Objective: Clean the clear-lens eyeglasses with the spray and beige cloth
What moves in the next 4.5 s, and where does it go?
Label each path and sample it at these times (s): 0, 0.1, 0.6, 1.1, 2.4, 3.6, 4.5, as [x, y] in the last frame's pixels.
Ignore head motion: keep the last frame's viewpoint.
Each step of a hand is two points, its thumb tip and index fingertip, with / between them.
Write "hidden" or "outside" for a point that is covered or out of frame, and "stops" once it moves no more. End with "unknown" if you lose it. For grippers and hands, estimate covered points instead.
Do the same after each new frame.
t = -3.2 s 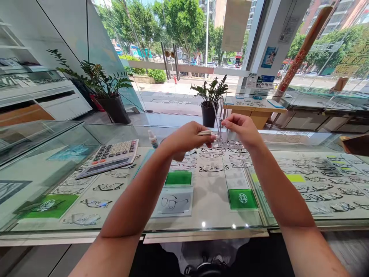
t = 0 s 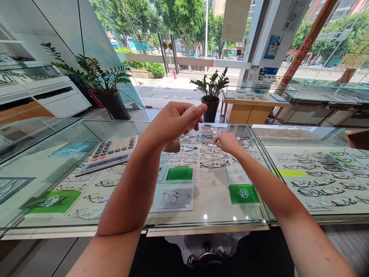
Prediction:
thin-framed clear-lens eyeglasses: [210, 141] [210, 138] [209, 111] [220, 124] [220, 140] [237, 138] [218, 142]
beige cleaning cloth: [173, 145] [173, 144] [176, 145] [195, 135] hidden hidden [165, 152]
small spray bottle: [151, 136] [151, 136] [151, 136] [151, 136] [151, 136] [137, 130] [158, 122]
left hand: [207, 106]/[200, 126] [206, 107]/[199, 126] [208, 110]/[203, 122] [221, 115]/[215, 121] [212, 156]/[218, 150] [152, 128]/[136, 126] [165, 126]/[165, 129]
right hand: [216, 143]/[215, 145] [218, 139]/[217, 141] [219, 112]/[214, 113] [226, 116]/[225, 118] [231, 141]/[229, 146] [245, 137]/[242, 140] [240, 138]/[237, 139]

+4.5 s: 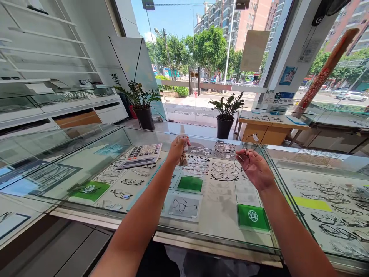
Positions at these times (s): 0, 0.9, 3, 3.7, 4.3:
thin-framed clear-lens eyeglasses: [229, 155] [222, 163] [235, 161] [238, 161] [227, 163]
beige cleaning cloth: [183, 158] hidden hidden [177, 151] [217, 168]
small spray bottle: [183, 134] [207, 158] [177, 141] [180, 145] [184, 148]
left hand: [187, 138]/[187, 140] [217, 156]/[209, 166] [183, 146]/[179, 149] [174, 136]/[171, 137] [222, 158]/[218, 158]
right hand: [249, 153]/[246, 153] [224, 165]/[224, 167] [240, 155]/[236, 157] [243, 153]/[239, 155] [230, 165]/[228, 164]

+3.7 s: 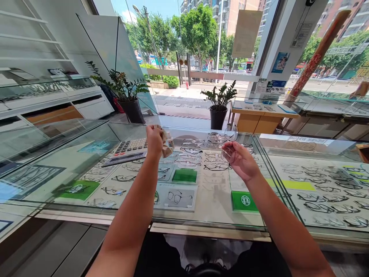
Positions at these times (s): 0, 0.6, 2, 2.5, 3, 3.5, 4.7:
thin-framed clear-lens eyeglasses: [228, 150] [218, 153] [248, 137] [246, 137] [245, 137] [246, 137] [224, 113]
beige cleaning cloth: [167, 144] [208, 158] [206, 158] [211, 166] [209, 167] [211, 168] [210, 128]
left hand: [162, 128]/[159, 129] [213, 148]/[209, 149] [213, 155]/[207, 157] [218, 180]/[216, 181] [220, 185]/[216, 191] [215, 158]/[208, 166] [213, 110]/[202, 122]
right hand: [234, 142]/[230, 145] [220, 155]/[218, 154] [252, 135]/[250, 136] [249, 135]/[247, 136] [249, 136]/[246, 137] [250, 136]/[246, 137] [223, 103]/[220, 107]

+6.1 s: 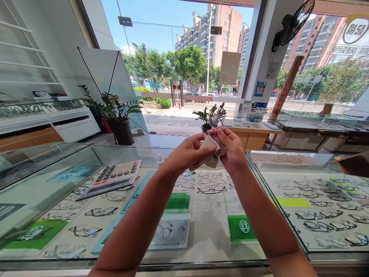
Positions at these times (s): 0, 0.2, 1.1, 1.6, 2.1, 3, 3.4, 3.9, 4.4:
left hand: [218, 148]/[218, 145] [219, 147]/[216, 145] [222, 149]/[218, 152] [222, 153]/[221, 146] [221, 152]/[221, 144] [218, 136]/[215, 149] [224, 147]/[222, 141] [221, 145]/[220, 144] [214, 134]/[215, 145]

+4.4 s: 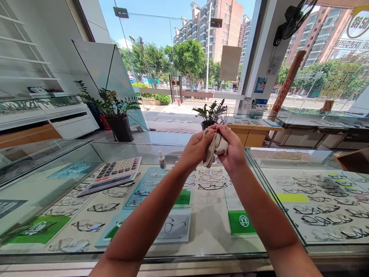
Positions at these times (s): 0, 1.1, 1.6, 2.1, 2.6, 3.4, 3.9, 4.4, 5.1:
thin-framed clear-lens eyeglasses: [221, 132] [211, 140] [209, 145] [210, 147] [208, 143] [207, 148] [208, 139] [208, 140] [229, 133]
beige cleaning cloth: [214, 147] [198, 143] [199, 140] [199, 137] [199, 136] [201, 136] [203, 132] [201, 135] [206, 140]
left hand: [216, 130]/[216, 141] [199, 120]/[201, 136] [200, 122]/[204, 133] [208, 129]/[205, 130] [204, 125]/[204, 129] [206, 125]/[204, 133] [210, 136]/[208, 131] [192, 114]/[200, 130] [195, 119]/[208, 125]
right hand: [219, 126]/[217, 129] [214, 134]/[213, 140] [210, 136]/[208, 141] [207, 138]/[204, 139] [205, 138]/[204, 141] [204, 142]/[202, 139] [211, 138]/[210, 140] [209, 136]/[207, 140] [231, 122]/[228, 128]

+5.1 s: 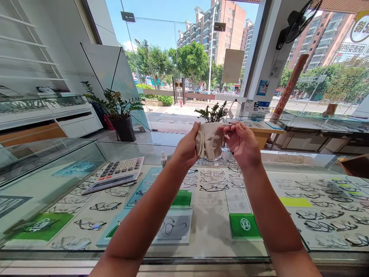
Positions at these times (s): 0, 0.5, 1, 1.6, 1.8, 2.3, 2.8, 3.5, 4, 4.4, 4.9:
thin-framed clear-lens eyeglasses: [232, 135] [235, 138] [231, 147] [231, 137] [227, 136] stops
beige cleaning cloth: [210, 141] [214, 148] [210, 165] [215, 153] [214, 148] [217, 149] stops
left hand: [199, 121]/[212, 126] [205, 126]/[214, 138] [220, 149]/[212, 150] [215, 136]/[209, 138] [215, 135]/[208, 140] [220, 136]/[219, 141] [224, 139]/[220, 144] [226, 147]/[224, 148] [225, 136]/[223, 138] [228, 144]/[227, 143] [217, 129]/[219, 139]
right hand: [235, 124]/[232, 130] [236, 128]/[233, 133] [227, 136]/[226, 140] [233, 125]/[229, 129] [227, 126]/[225, 129] [226, 125]/[223, 130] [226, 125]/[222, 130] [226, 126]/[221, 131] [223, 129]/[220, 133] [226, 127]/[225, 131] [228, 126]/[225, 128]

